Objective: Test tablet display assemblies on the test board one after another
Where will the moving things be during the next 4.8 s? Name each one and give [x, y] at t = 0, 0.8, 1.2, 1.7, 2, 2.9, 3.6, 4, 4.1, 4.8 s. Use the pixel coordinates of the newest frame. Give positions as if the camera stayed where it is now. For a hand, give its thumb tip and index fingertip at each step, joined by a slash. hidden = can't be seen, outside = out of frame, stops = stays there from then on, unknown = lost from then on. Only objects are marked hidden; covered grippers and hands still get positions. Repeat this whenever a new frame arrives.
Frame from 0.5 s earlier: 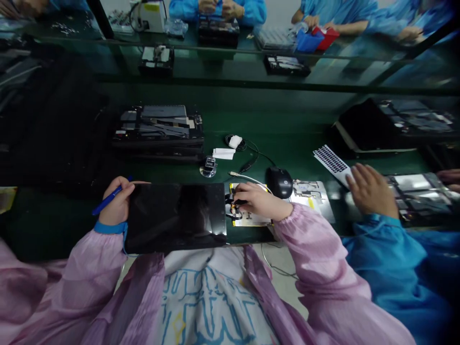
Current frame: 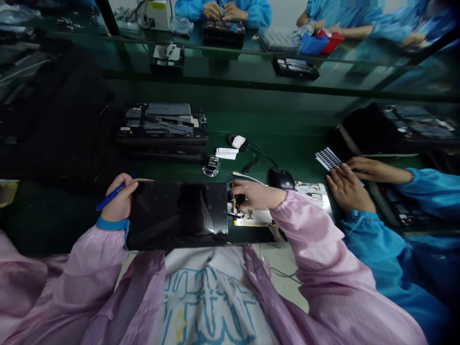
blue pen: [112, 196] [113, 195] [113, 194] [112, 196] [111, 197] [69, 264] [109, 268] [151, 234] [171, 231] [189, 231]
left hand: [141, 183]/[128, 187] [140, 184]/[128, 188] [141, 183]/[129, 187] [140, 184]/[129, 188] [141, 184]/[128, 187] [112, 238]/[108, 239] [130, 256]/[140, 243] [160, 228]/[184, 229] [203, 230]/[204, 237] [209, 230]/[208, 234]
right hand: [242, 208]/[233, 202] [243, 205]/[237, 201] [244, 207]/[239, 207] [242, 207]/[238, 209] [240, 207]/[239, 209] [235, 215]/[224, 210] [211, 223]/[203, 208] [206, 225]/[202, 207] [204, 242]/[200, 238] [214, 172]/[214, 176]

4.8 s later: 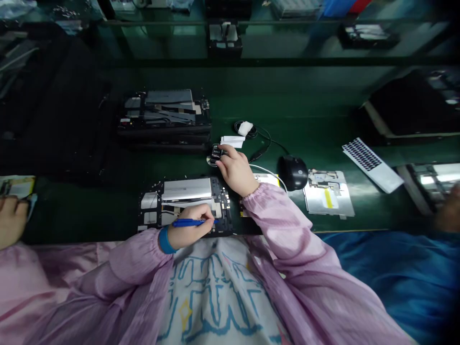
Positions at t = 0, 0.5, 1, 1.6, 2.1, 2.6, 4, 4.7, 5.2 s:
black tablet display assembly: [185, 204] [179, 207] [173, 217] [221, 233] [227, 76] [146, 69] stops
black tablet display assembly: [165, 109] [165, 109] [165, 109] [165, 109] [165, 109] [133, 117] [180, 226] [177, 225] [173, 213]
blue pen: [191, 222] [176, 221] [177, 230] [97, 244] [121, 239] [149, 191] [137, 211] [112, 213] [98, 250]
left hand: [211, 221]/[211, 226] [199, 213]/[195, 218] [199, 227]/[197, 227] [86, 230]/[106, 230] [131, 221]/[142, 221] [156, 189]/[162, 197] [147, 204]/[146, 197] [134, 202]/[123, 205] unknown
right hand: [216, 162]/[217, 166] [213, 216]/[215, 213] [210, 227]/[213, 228] [259, 204]/[254, 175] [254, 73]/[265, 66] [175, 104]/[183, 101] [202, 220]/[199, 206] [216, 232]/[202, 231] [236, 206]/[215, 202]

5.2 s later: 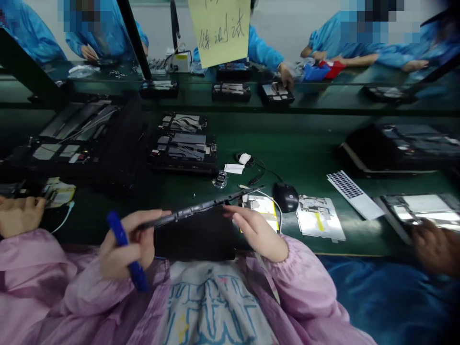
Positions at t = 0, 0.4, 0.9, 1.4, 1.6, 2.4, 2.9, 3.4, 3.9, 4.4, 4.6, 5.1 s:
black tablet display assembly: [195, 211] [210, 241] [194, 231] [193, 226] [208, 229] [206, 229] [204, 230] [203, 230] [206, 231] [209, 231] [212, 230] [214, 228]
blue pen: [133, 239] [123, 269] [150, 226] [158, 213] [204, 217] [238, 205] [238, 208] [240, 209] stops

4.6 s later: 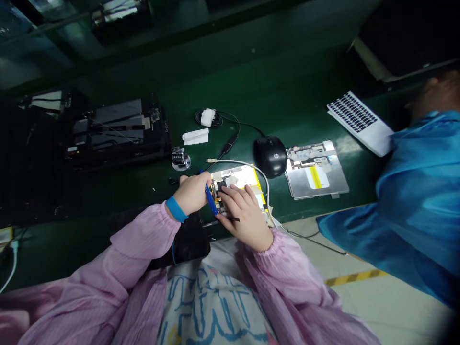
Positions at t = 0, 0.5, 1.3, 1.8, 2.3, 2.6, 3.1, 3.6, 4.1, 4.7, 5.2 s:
black tablet display assembly: [172, 241] [175, 238] [175, 238] [175, 239] [175, 239] [174, 239] [173, 239] [157, 234] [170, 246] stops
blue pen: [209, 195] [209, 195] [206, 194] [208, 196] [208, 197] [207, 196] [207, 197] [214, 230] [210, 214] [214, 210] [214, 210]
left hand: [208, 191]/[208, 188] [209, 191]/[209, 189] [209, 191]/[206, 188] [208, 192]/[208, 189] [210, 192]/[208, 189] [211, 192]/[209, 190] [210, 192]/[209, 190] [228, 212]/[219, 212] [212, 207]/[211, 208] [214, 205]/[215, 203] [213, 205]/[215, 203]
right hand: [217, 213]/[217, 194] [218, 213]/[217, 194] [218, 213]/[216, 196] [219, 213]/[217, 196] [219, 213]/[217, 196] [218, 212]/[215, 196] [218, 211]/[213, 195] [227, 218]/[227, 218] [228, 209]/[225, 201] [224, 213]/[222, 201] [224, 214]/[220, 201]

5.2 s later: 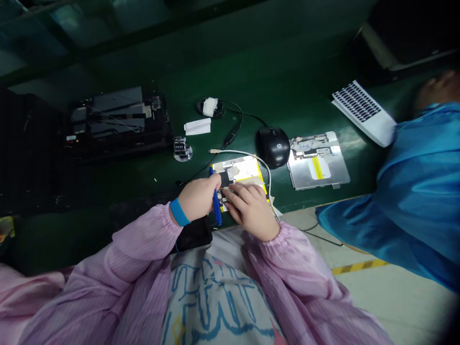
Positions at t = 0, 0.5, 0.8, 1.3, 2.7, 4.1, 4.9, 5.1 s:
black tablet display assembly: [175, 236] [176, 236] [176, 236] [174, 237] [156, 235] [148, 242] [144, 249] [139, 253]
blue pen: [216, 199] [214, 198] [215, 198] [215, 198] [103, 235] [102, 227] [83, 235] [78, 238]
left hand: [215, 195]/[217, 193] [215, 195]/[217, 192] [215, 195]/[217, 192] [218, 192]/[216, 192] [105, 222]/[99, 226] [108, 213]/[105, 218] unknown
right hand: [226, 203]/[222, 192] [226, 203]/[223, 191] [225, 205]/[222, 192] [223, 204]/[221, 192] [201, 220]/[206, 190] [163, 263]/[144, 259] [108, 225]/[109, 218] [103, 228]/[106, 230]

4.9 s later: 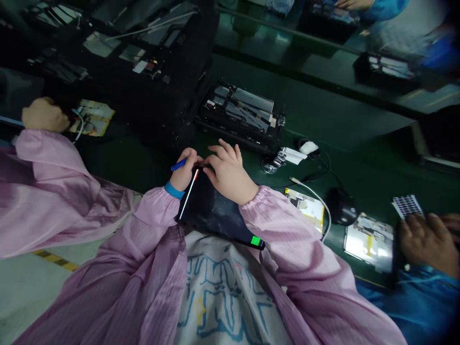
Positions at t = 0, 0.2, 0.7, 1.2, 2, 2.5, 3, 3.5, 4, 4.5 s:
black tablet display assembly: [221, 209] [221, 209] [230, 206] [231, 206] [231, 205] [231, 205] [230, 207] [230, 207] [232, 206] [233, 205]
clear protective screen film: hidden hidden [278, 209] [325, 215] [252, 231] [300, 211] [290, 190] [239, 206] [229, 204] [233, 205]
right hand: [207, 170]/[204, 166] [206, 170]/[204, 173] [307, 180]/[308, 185] [374, 216]/[387, 215] [228, 304]/[208, 251] [379, 191]/[345, 179] [386, 167]/[337, 150] [262, 217]/[263, 184] [248, 226]/[241, 221] [272, 231]/[284, 202]

